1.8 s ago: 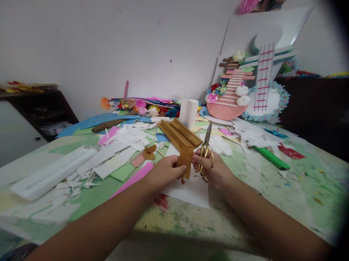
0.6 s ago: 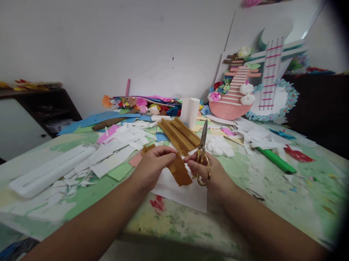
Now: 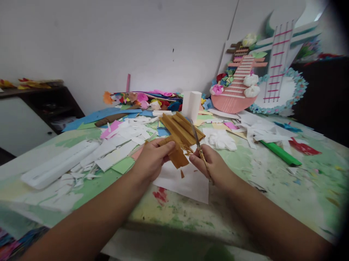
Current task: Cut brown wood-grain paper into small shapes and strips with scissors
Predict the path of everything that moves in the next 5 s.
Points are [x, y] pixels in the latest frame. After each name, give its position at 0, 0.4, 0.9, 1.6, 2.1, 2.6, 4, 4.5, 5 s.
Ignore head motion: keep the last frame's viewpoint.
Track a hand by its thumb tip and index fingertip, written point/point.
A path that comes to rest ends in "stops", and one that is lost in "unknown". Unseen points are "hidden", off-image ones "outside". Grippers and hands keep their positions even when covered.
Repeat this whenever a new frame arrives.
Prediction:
gold-handled scissors: [200, 148] [187, 156] [186, 158] [187, 155] [187, 158] [187, 158] [187, 157] [187, 155] [202, 146]
brown wood-grain paper strip: [176, 154] [173, 149] [170, 146] [172, 145] [172, 148] [173, 149] [174, 151] [174, 152] [177, 164]
left hand: [176, 143]/[177, 142] [171, 139]/[170, 137] [169, 137]/[166, 134] [171, 139]/[168, 136] [172, 140]/[168, 136] [172, 142]/[169, 137] [174, 144]/[172, 139] [174, 144]/[172, 139] [179, 152]/[180, 146]
right hand: [188, 156]/[196, 158] [180, 168]/[189, 166] [180, 171]/[189, 169] [181, 166]/[188, 170] [180, 167]/[187, 170] [179, 169]/[187, 172] [180, 166]/[187, 170] [181, 167]/[188, 169] [187, 157]/[193, 155]

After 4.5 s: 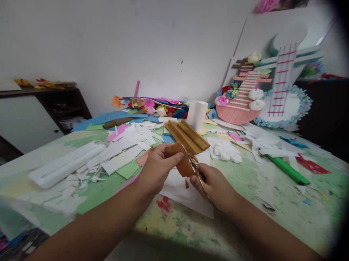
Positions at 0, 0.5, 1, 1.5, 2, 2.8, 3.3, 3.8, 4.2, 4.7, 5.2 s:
gold-handled scissors: [194, 165] [209, 157] [203, 161] [199, 159] [202, 159] [200, 159] [200, 157] [205, 159] [202, 161] [199, 164] [201, 165]
brown wood-grain paper strip: [182, 161] [183, 174] [186, 176] [173, 165] [172, 163] [179, 166] [179, 167] [181, 173] [184, 177] [186, 180] [186, 184]
left hand: [183, 153]/[181, 148] [186, 162]/[187, 155] [188, 168]/[188, 153] [178, 150]/[177, 148] [177, 150]/[175, 147] [184, 154]/[185, 154] [184, 157]/[186, 157] [188, 161]/[190, 162] [190, 164]/[189, 166] [190, 166]/[190, 169] [190, 168]/[188, 172]
right hand: [187, 177]/[193, 179] [194, 167]/[199, 165] [192, 173]/[195, 164] [197, 171]/[205, 162] [198, 170]/[207, 160] [199, 168]/[207, 161] [204, 168]/[206, 151] [204, 167]/[210, 159] [202, 171]/[207, 162] [200, 173]/[204, 165] [202, 175]/[206, 166]

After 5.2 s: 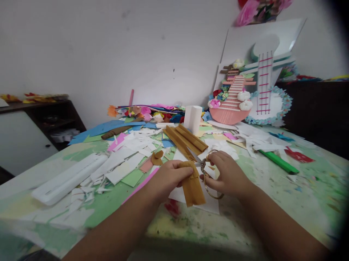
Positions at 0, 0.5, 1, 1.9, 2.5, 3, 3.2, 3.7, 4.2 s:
gold-handled scissors: [203, 165] [206, 158] [204, 159] [201, 162] [201, 161] [202, 162] [200, 163] [200, 163] [214, 160]
brown wood-grain paper strip: [191, 184] [191, 167] [193, 172] [189, 176] [187, 178] [187, 179] [187, 180] [186, 181] [189, 184]
left hand: [193, 170]/[191, 173] [195, 165]/[196, 167] [197, 171]/[198, 172] [196, 163]/[196, 166] [194, 163]/[193, 167] [195, 165]/[194, 167] [195, 166]/[194, 168] [196, 167]/[196, 169] [202, 175]/[199, 174]
right hand: [204, 175]/[208, 166] [206, 168]/[211, 161] [206, 168]/[210, 161] [202, 169]/[209, 161] [206, 167]/[209, 166] [208, 167]/[209, 165] [203, 170]/[207, 165] [206, 168]/[209, 167] [200, 169]/[207, 168]

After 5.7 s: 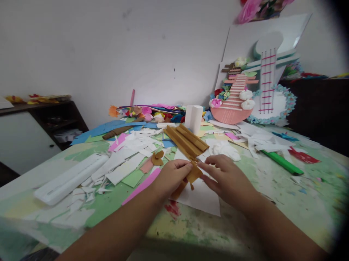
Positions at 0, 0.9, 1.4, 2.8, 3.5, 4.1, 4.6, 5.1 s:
brown wood-grain paper strip: [180, 188] hidden hidden hidden hidden hidden hidden [180, 168]
small brown paper piece: [194, 173] [198, 173] [200, 177] [199, 173] [200, 171] [196, 175] [195, 177] [197, 173]
left hand: [194, 164]/[196, 171] [200, 172]/[203, 180] [201, 176]/[200, 188] [199, 178]/[198, 189] [198, 176]/[195, 185] [197, 168]/[202, 184] [198, 171]/[201, 184] [200, 170]/[205, 188]
right hand: [206, 174]/[198, 166] [205, 176]/[206, 180] [205, 177]/[207, 181] [202, 174]/[203, 178] [200, 176]/[201, 164] [202, 179]/[204, 172] [201, 177]/[199, 179] [201, 174]/[198, 177]

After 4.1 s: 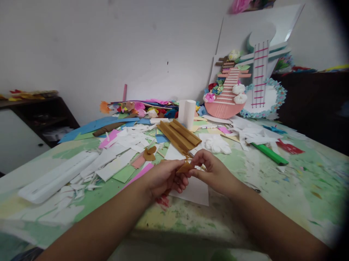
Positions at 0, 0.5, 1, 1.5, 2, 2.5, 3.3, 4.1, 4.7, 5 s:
gold-handled scissors: [191, 154] [191, 154] [191, 154] [191, 154] [191, 154] [203, 164] [194, 158] [189, 162] [188, 163] [191, 161]
small brown paper piece: [185, 168] [184, 170] [186, 166] [189, 163] [189, 168] [174, 157] [172, 158] [177, 162] [177, 163] [172, 159]
left hand: [186, 161]/[191, 176] [187, 164]/[190, 176] [189, 163]/[193, 179] [194, 170]/[191, 176] [193, 171]/[189, 180] [178, 153]/[178, 157] [177, 151]/[176, 155] [180, 153]/[178, 159] [180, 153]/[179, 159] [176, 149]/[175, 152]
right hand: [191, 171]/[193, 164] [190, 169]/[188, 172] [190, 167]/[188, 170] [192, 162]/[189, 163] [189, 167]/[188, 171] [210, 177]/[217, 173] [195, 169]/[198, 169] [188, 180]/[190, 173] [188, 175]/[193, 175] [189, 172]/[196, 172]

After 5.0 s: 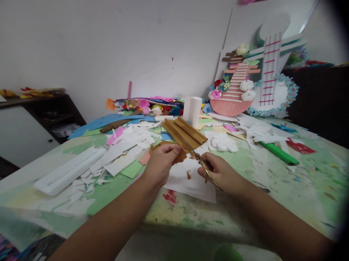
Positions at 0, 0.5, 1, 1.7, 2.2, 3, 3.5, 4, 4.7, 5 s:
gold-handled scissors: [198, 159] [205, 152] [200, 161] [199, 162] [204, 157] [214, 148] [214, 149] [212, 149] [212, 149] [203, 157]
small brown paper piece: [180, 156] [190, 161] [187, 152] [190, 156] [186, 155] [191, 157] [190, 158] [194, 158] [194, 166] [184, 152]
left hand: [184, 146]/[183, 150] [193, 156]/[191, 157] [188, 150]/[188, 154] [191, 153]/[190, 159] [188, 151]/[188, 155] [191, 156]/[189, 148] [192, 156]/[191, 156] [198, 161]/[192, 154] [197, 161]/[195, 162] [185, 148]/[182, 147]
right hand: [196, 169]/[203, 170] [194, 164]/[198, 160] [192, 170]/[200, 167] [191, 171]/[200, 171] [196, 164]/[204, 167] [200, 156]/[203, 157] [200, 156]/[204, 157] [198, 158]/[203, 158] [200, 158]/[207, 158] [194, 167]/[205, 165]

